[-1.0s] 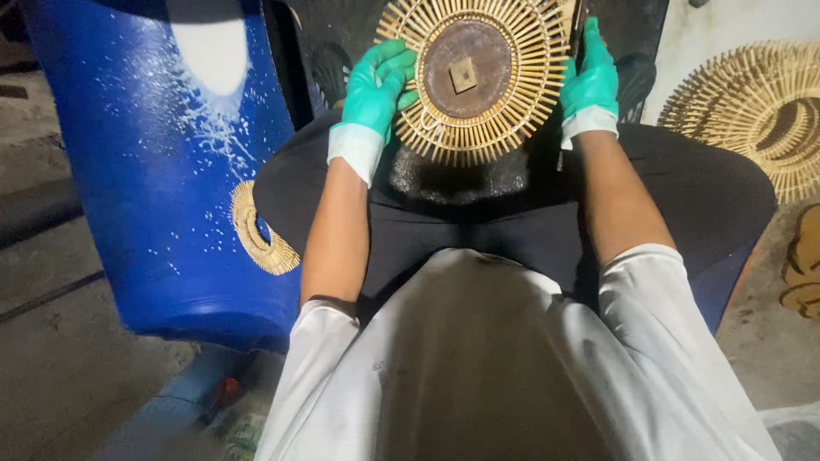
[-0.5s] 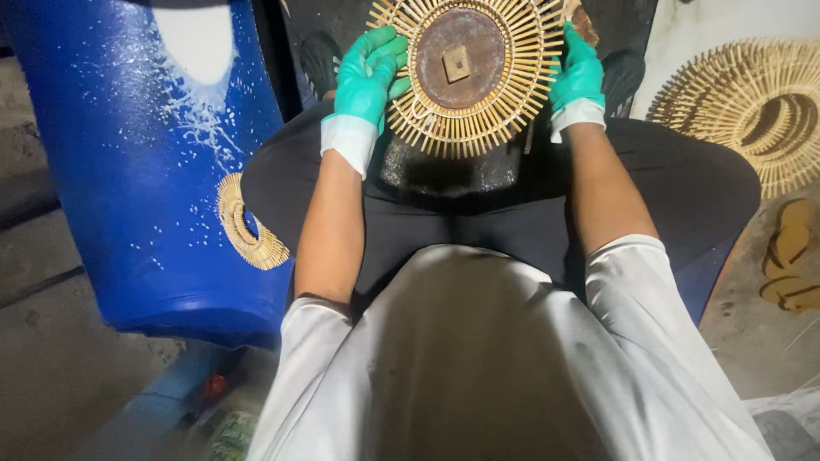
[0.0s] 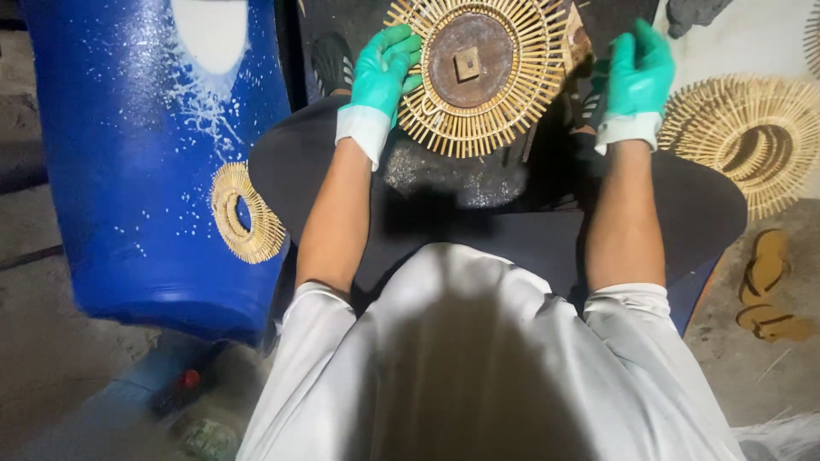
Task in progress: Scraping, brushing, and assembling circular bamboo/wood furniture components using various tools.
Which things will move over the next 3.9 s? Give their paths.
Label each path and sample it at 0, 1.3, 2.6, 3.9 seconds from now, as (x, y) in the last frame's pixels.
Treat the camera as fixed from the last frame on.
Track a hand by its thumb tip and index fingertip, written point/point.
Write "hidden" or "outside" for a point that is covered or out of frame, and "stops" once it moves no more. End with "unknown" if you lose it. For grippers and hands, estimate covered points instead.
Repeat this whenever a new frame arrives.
round spoked bamboo ring: (471, 60) (467, 80) (476, 37) (447, 80)
left hand: (406, 56)/(406, 29) (460, 31)/(438, 25) (415, 95)/(437, 57) (402, 93)/(384, 58)
right hand: (620, 41)/(635, 25) (487, 35)/(510, 47) (630, 4)/outside (515, 60)/(538, 55)

